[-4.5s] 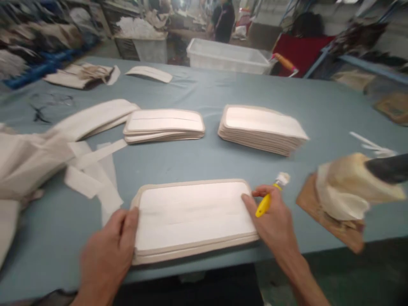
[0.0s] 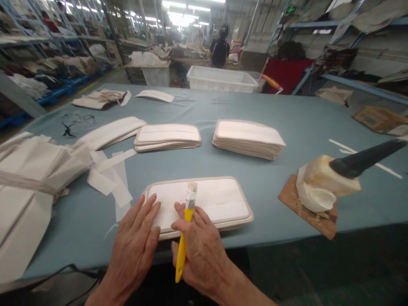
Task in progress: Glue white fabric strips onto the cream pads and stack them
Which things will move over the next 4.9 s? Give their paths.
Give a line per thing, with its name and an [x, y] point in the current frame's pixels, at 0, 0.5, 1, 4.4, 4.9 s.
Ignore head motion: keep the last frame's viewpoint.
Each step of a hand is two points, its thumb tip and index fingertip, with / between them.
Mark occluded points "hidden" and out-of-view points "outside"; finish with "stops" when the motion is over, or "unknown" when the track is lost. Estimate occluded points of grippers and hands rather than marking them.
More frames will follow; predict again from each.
yellow-handled glue brush: [187, 223] [184, 225] [262, 219] [288, 154] [296, 126]
cream pad with glued white strip: [198, 202] [198, 202] [198, 202] [214, 174] [247, 127]
left hand: [153, 229]/[160, 205] [158, 234]/[165, 207] [161, 233]/[163, 206] unknown
right hand: [181, 246]/[171, 231] [179, 241]/[172, 230] [239, 225]/[246, 210] [276, 147]/[276, 155] [288, 115]/[289, 117]

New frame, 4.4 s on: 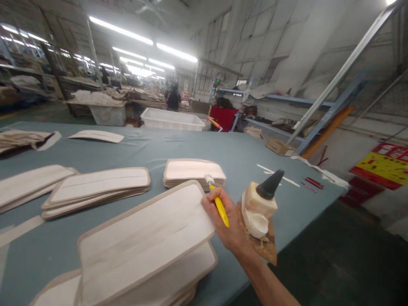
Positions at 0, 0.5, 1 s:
yellow-handled glue brush: [217, 201] [231, 163] [226, 230]
cream pad with glued white strip: [150, 241] [196, 167] [196, 175]
right hand: [205, 197]/[210, 202] [223, 156]/[225, 156] [209, 227]/[217, 224]

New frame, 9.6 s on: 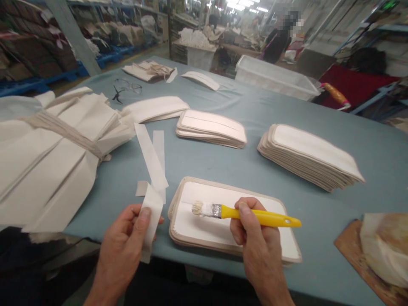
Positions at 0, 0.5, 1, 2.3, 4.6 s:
yellow-handled glue brush: [244, 215] [244, 217] [212, 232] [208, 226] [349, 251]
white fabric strip: [151, 208] [169, 207] [165, 206] [164, 204] [162, 203]
left hand: [151, 209]/[151, 219] [164, 227]/[169, 222] [158, 222]/[165, 220] [158, 221]/[163, 220] [157, 218]/[159, 216]
right hand: [239, 197]/[234, 214] [250, 204]/[233, 215] [202, 240]/[197, 219] [204, 219]/[193, 223] [327, 229]/[309, 236]

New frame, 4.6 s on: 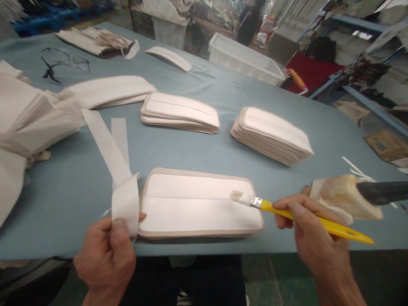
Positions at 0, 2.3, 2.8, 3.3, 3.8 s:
yellow-handled glue brush: [296, 217] [316, 245] [308, 235] [292, 230] [234, 273]
white fabric strip: [126, 202] hidden hidden [107, 256] [122, 257]
right hand: [281, 201]/[268, 210] [307, 226]/[287, 235] [309, 221]/[286, 226] [326, 244]/[308, 248] [229, 297]/[205, 288]

